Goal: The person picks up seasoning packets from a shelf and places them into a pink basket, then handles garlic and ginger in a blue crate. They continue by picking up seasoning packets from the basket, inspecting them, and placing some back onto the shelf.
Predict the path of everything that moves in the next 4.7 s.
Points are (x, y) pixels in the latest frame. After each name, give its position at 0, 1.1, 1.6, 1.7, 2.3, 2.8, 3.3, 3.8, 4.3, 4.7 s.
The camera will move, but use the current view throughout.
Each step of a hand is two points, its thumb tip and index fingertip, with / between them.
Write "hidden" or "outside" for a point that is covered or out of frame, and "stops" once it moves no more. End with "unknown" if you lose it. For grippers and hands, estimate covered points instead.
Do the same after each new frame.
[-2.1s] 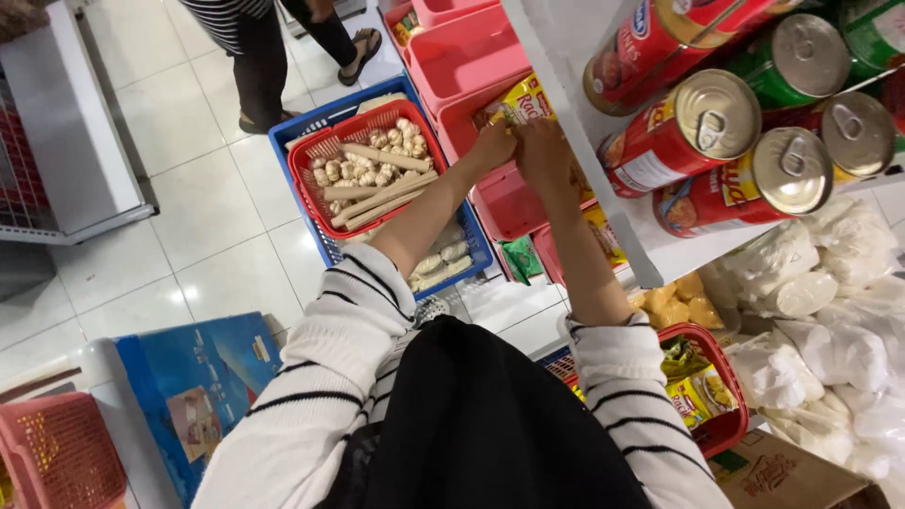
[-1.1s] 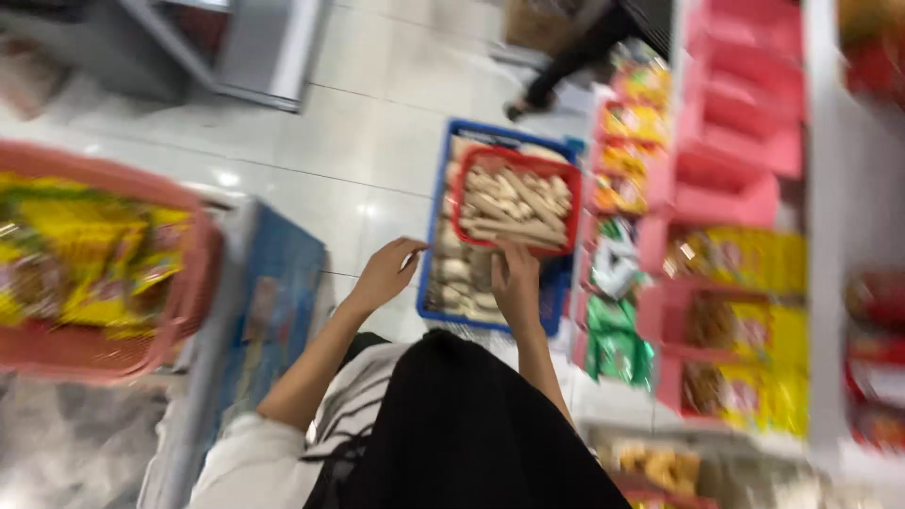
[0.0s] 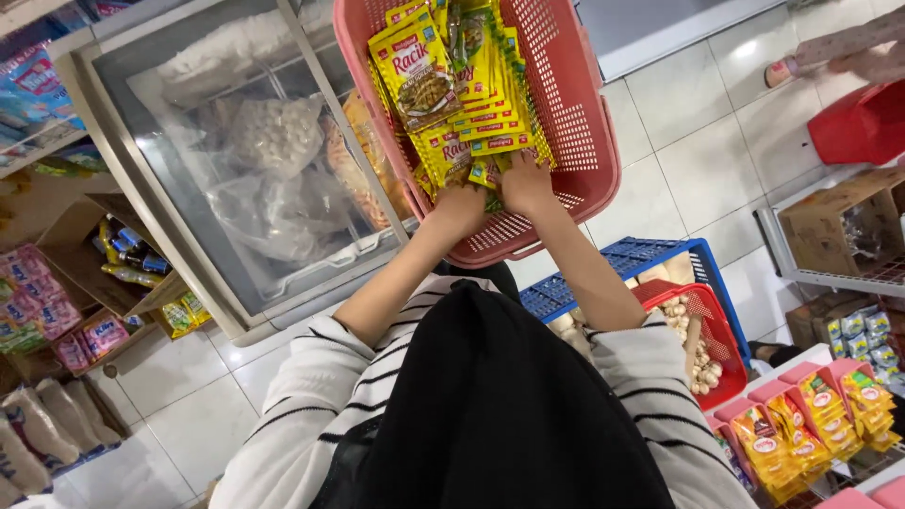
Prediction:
yellow-green Racik Sayur Sop packet: hidden (546, 190) (569, 254) (597, 284) (639, 301) (682, 369) (688, 495) outside outside outside
left hand: (483, 217)/(478, 199) (516, 224)/(519, 157) (539, 249)/(546, 249) (543, 269)/(546, 266) (570, 264)/(565, 277) (577, 303)/(591, 306) (648, 446)/(655, 435) outside outside/(825, 506) outside
right hand: (505, 191)/(507, 186) (562, 197)/(566, 193) (602, 276)/(653, 247) (602, 278)/(632, 264) (697, 311)/(677, 311) (572, 322)/(635, 317) (650, 487)/(655, 470) outside outside outside

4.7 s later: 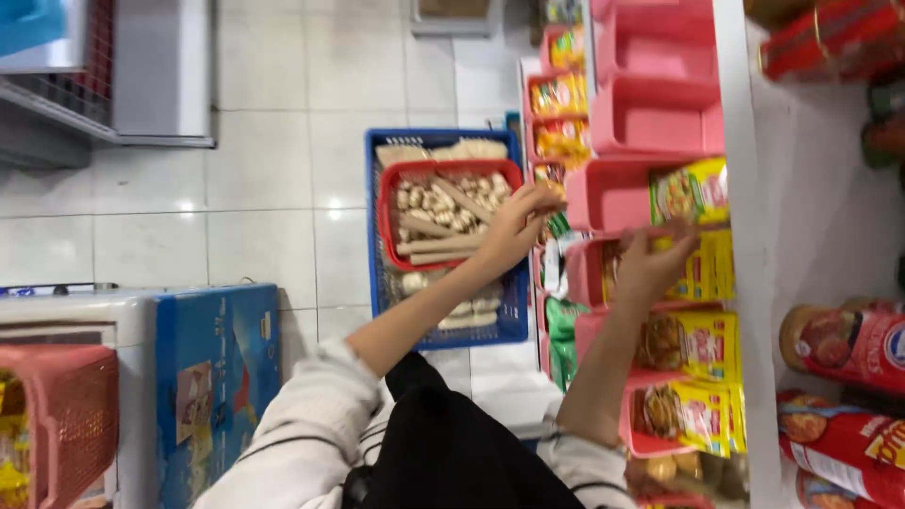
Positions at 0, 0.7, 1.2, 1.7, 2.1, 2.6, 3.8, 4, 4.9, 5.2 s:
yellow-green Racik Sayur Sop packet: hidden hidden hidden hidden hidden outside (402, 352) (432, 347) (522, 288) (571, 281)
left hand: (540, 216)/(556, 201) (113, 381)/(114, 365) (4, 355)/outside (43, 338)/(33, 333) (9, 348)/outside (7, 420)/outside (386, 353)/(402, 332) (421, 351)/(430, 331) (474, 288)/(479, 267) (515, 282)/(515, 255)
right hand: (644, 228)/(684, 218) (241, 337)/(244, 318) (8, 309)/outside (114, 304)/(126, 278) (50, 286)/(68, 285) outside (455, 344)/(457, 334) (485, 344)/(490, 335) (506, 315)/(560, 288) (542, 312)/(565, 292)

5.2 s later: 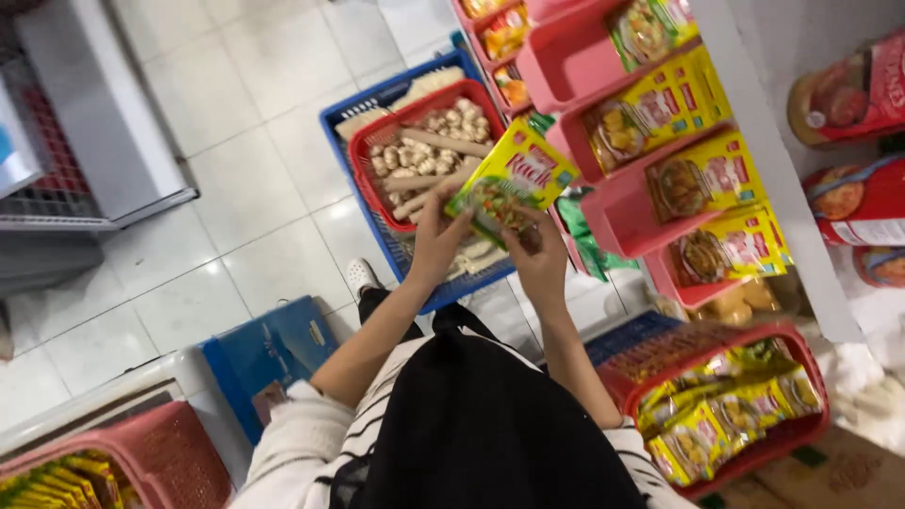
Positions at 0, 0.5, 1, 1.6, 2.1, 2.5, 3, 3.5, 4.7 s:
yellow-green Racik Sayur Sop packet: (512, 182) (645, 23) (626, 26) (672, 134) stops
yellow Racik Ayam Goreng packet: hidden hidden hidden hidden hidden hidden hidden outside (408, 434)
left hand: (468, 210)/(459, 185) (607, 54)/(621, 26) (612, 60)/(610, 53) (475, 292)/(480, 277) (283, 417)/(275, 399) (155, 414)/(145, 414) (157, 373)/(159, 368) (137, 389)/(139, 382) (383, 419)/(409, 407)
right hand: (502, 229)/(518, 202) (638, 70)/(645, 49) (634, 55)/(646, 48) (519, 298)/(517, 277) (323, 379)/(307, 368) (108, 434)/(91, 435) (127, 370)/(106, 351) (47, 372)/(51, 364) (380, 478)/(381, 436)

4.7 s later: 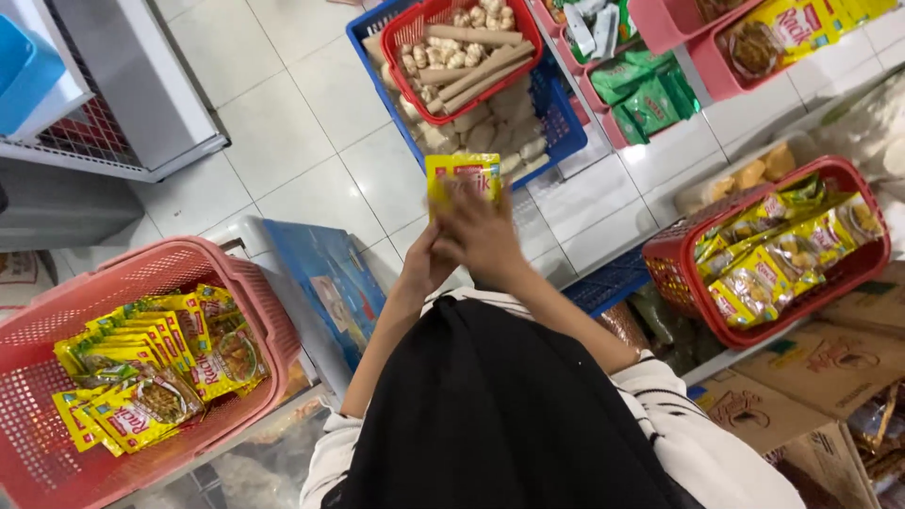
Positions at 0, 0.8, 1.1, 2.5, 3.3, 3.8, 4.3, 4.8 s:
yellow Racik Ayam Goreng packet: (464, 191) (647, 150) (771, 41) (834, 20) stops
left hand: (434, 220)/(459, 212) (601, 162)/(602, 145) (697, 51)/(706, 27) (615, 94)/(622, 77) (217, 319)/(205, 314) (232, 309)/(228, 307) (211, 324)/(182, 321) (190, 305)/(152, 285)
right hand: (438, 242)/(436, 195) (673, 161)/(675, 152) (788, 74)/(784, 73) (731, 46)/(751, 17) (247, 263)/(233, 264) (256, 285)/(249, 281) (260, 292)/(257, 287) (220, 220)/(203, 209)

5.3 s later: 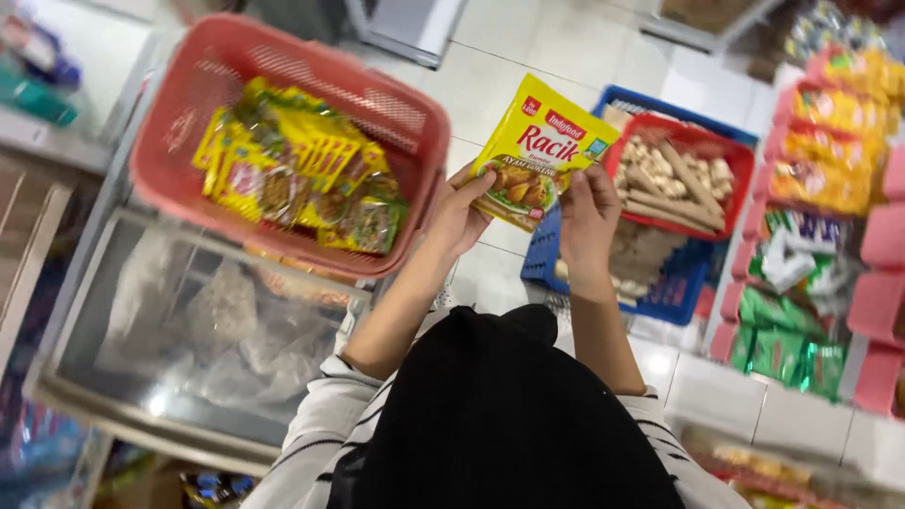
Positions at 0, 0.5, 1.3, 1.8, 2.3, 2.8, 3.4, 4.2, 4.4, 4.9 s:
yellow Racik Ayam Goreng packet: (540, 153) (691, 242) outside outside outside stops
left hand: (489, 176)/(501, 157) (588, 251)/(603, 239) (876, 330)/(879, 318) (879, 318)/(865, 324) (872, 380)/(872, 390) (622, 286)/(622, 272) (380, 262)/(372, 253) (351, 249)/(351, 246) (347, 254)/(347, 254) (324, 210)/(306, 205)
right hand: (582, 172)/(579, 160) (593, 266)/(615, 234) outside outside (893, 384)/outside (696, 309)/(708, 291) (447, 222)/(432, 207) (369, 250)/(355, 233) (360, 244)/(364, 228) (378, 196)/(381, 188)

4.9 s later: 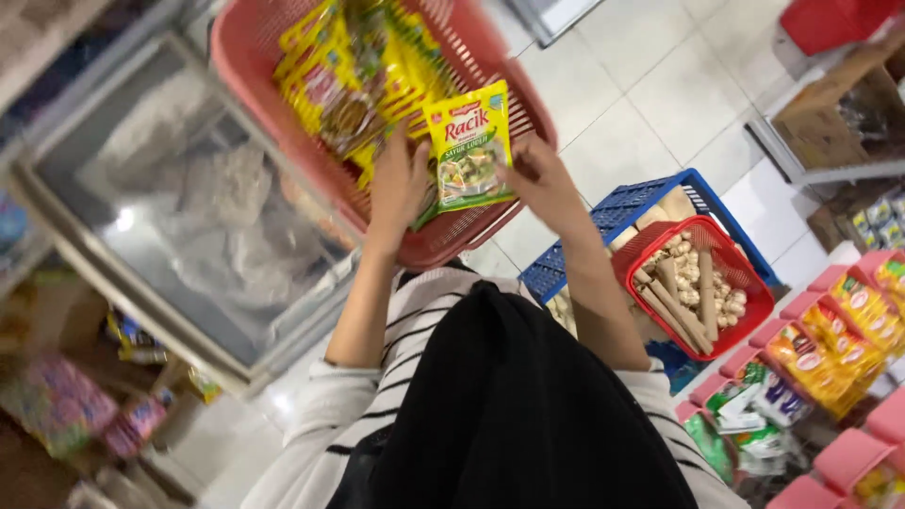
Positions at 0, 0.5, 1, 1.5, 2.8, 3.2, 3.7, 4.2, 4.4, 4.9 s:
yellow-green Racik Sayur Lodeh packet: (471, 147) (612, 307) (682, 490) outside outside outside hidden hidden hidden hidden
left hand: (426, 144)/(408, 119) (543, 278)/(555, 261) (630, 417)/(623, 418) (765, 502)/(766, 493) outside outside/(866, 508) (711, 464)/(724, 459) (480, 347)/(479, 334) (457, 309)/(455, 307) (460, 304)/(456, 297)
right hand: (499, 171)/(509, 165) (582, 324)/(631, 317) (688, 467)/(707, 449) outside outside outside (780, 493)/(788, 486) (508, 358)/(506, 341) (468, 290)/(465, 268) (454, 277)/(451, 253)

